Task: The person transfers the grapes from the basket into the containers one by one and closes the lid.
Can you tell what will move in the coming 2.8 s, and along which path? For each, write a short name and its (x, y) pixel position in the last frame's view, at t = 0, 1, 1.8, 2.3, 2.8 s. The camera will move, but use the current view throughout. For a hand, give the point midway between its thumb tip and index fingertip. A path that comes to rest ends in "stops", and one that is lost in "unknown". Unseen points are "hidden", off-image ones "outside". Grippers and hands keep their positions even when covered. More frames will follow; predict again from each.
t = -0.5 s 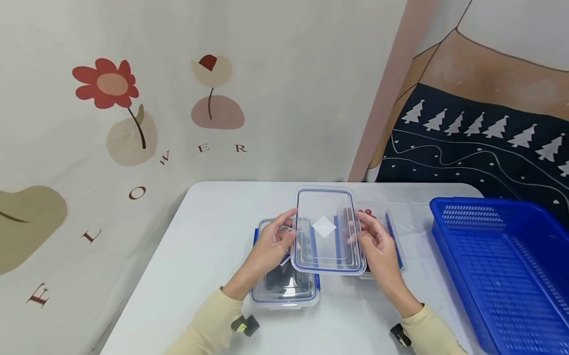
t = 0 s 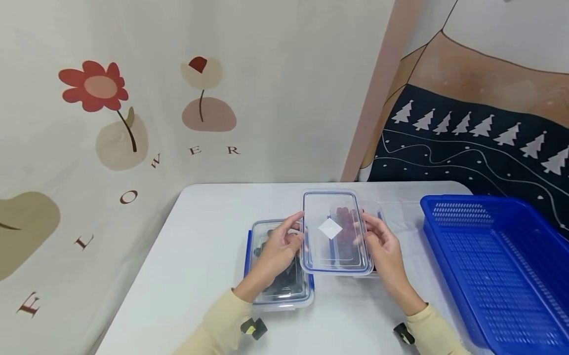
clear plastic lid with blue seal: (335, 233) (358, 231) (367, 215) (371, 221) hidden
left hand: (296, 225) (320, 221) (329, 215) (332, 210) unknown
right hand: (357, 225) (380, 222) (393, 213) (400, 218) unknown

